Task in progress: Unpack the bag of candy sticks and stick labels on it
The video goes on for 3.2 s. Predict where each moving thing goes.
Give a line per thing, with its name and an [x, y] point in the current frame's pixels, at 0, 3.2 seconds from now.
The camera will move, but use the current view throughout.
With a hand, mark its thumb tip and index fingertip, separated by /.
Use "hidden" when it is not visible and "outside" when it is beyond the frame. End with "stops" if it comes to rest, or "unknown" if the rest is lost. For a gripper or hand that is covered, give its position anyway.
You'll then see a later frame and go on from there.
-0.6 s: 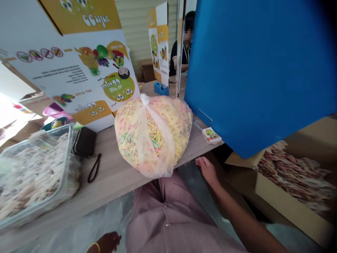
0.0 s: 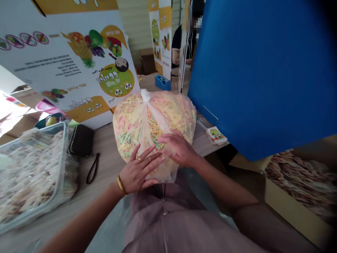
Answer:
large plastic bag of candy sticks: [154, 132] [159, 143]
left hand: [158, 181]/[163, 160] [120, 118]/[126, 118]

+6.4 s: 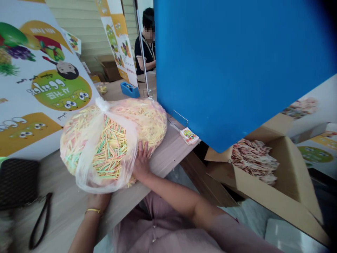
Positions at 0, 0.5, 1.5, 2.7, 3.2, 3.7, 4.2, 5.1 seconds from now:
stack of colorful fruit labels: [188, 134] [188, 134] [188, 134] [188, 134] [185, 134] [182, 135] [140, 109] [122, 113]
right hand: [127, 160]/[134, 145] [142, 163]/[142, 149] [139, 146]/[141, 143] [134, 130]/[131, 127] [175, 130]/[175, 129] [181, 140]/[188, 131] [137, 117]/[138, 102] [194, 134]/[191, 134]

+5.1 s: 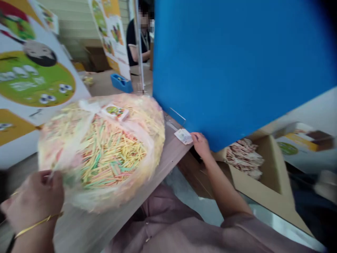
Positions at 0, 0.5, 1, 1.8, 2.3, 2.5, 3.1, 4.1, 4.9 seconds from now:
stack of white printed packets: [184, 136] [184, 135] [182, 137] [178, 139] [138, 143] outside outside outside [20, 248]
right hand: [194, 135]/[191, 134] [182, 138]/[190, 133] [180, 138]/[191, 132] [181, 140]/[182, 133] [149, 139]/[150, 125] outside/[43, 239] [66, 248]/[49, 236] [62, 247]/[49, 252] [45, 234]/[49, 224]

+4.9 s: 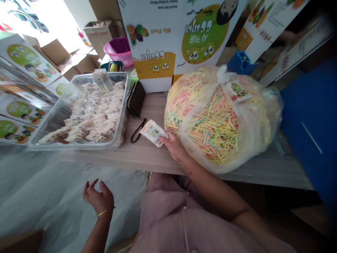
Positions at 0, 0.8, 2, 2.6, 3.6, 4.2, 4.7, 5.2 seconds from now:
stack of white printed packets: [154, 133] [196, 132] [223, 89] [217, 84] [228, 87] stops
single white printed packet: hidden hidden hidden hidden [239, 81] [219, 113] [214, 125] [213, 117]
left hand: [108, 179]/[104, 176] [191, 138]/[189, 128] [186, 113]/[182, 109] [205, 114]/[208, 99] [213, 114]/[211, 102] [215, 107]/[218, 115] [217, 122]/[208, 128] [215, 118]/[212, 120]
right hand: [157, 136]/[157, 133] [195, 143]/[194, 137] [213, 96]/[212, 92] [208, 90]/[208, 89] [240, 86]/[236, 94] [226, 114]/[223, 123] [218, 120]/[217, 123] [222, 118]/[223, 120]

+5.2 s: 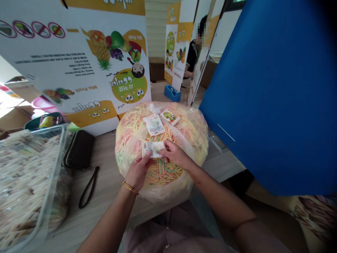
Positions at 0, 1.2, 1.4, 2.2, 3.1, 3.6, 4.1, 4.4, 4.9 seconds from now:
single white printed packet: [154, 149] [158, 110] hidden hidden [156, 143] [159, 157] [154, 157] [141, 164] [151, 164]
left hand: [152, 152]/[155, 151] [157, 140]/[156, 140] [152, 136]/[155, 132] [153, 146]/[151, 134] [151, 142]/[156, 140] [157, 156]/[159, 157] [152, 158]/[153, 160] [145, 163]/[141, 166] [151, 167]/[149, 168]
right hand: [160, 148]/[163, 148] [158, 113]/[158, 112] [158, 127]/[158, 125] [158, 126]/[160, 121] [161, 141]/[164, 141] [160, 152]/[162, 153] [162, 154]/[164, 156] [168, 160]/[170, 163] [152, 166]/[156, 164]

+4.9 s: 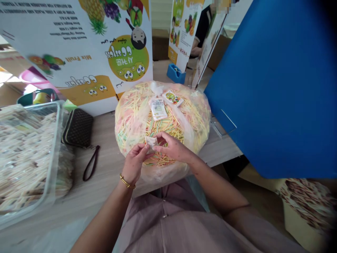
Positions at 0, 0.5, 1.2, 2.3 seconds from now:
single white printed packet: [151, 144] [139, 145] [146, 146] [150, 142]
left hand: [151, 146]/[149, 148] [140, 147]/[138, 150] [144, 146]/[143, 148] [148, 142]/[148, 146]
right hand: [153, 146]/[156, 144] [165, 150]/[169, 151] [172, 141]/[172, 145] [173, 140]/[172, 142]

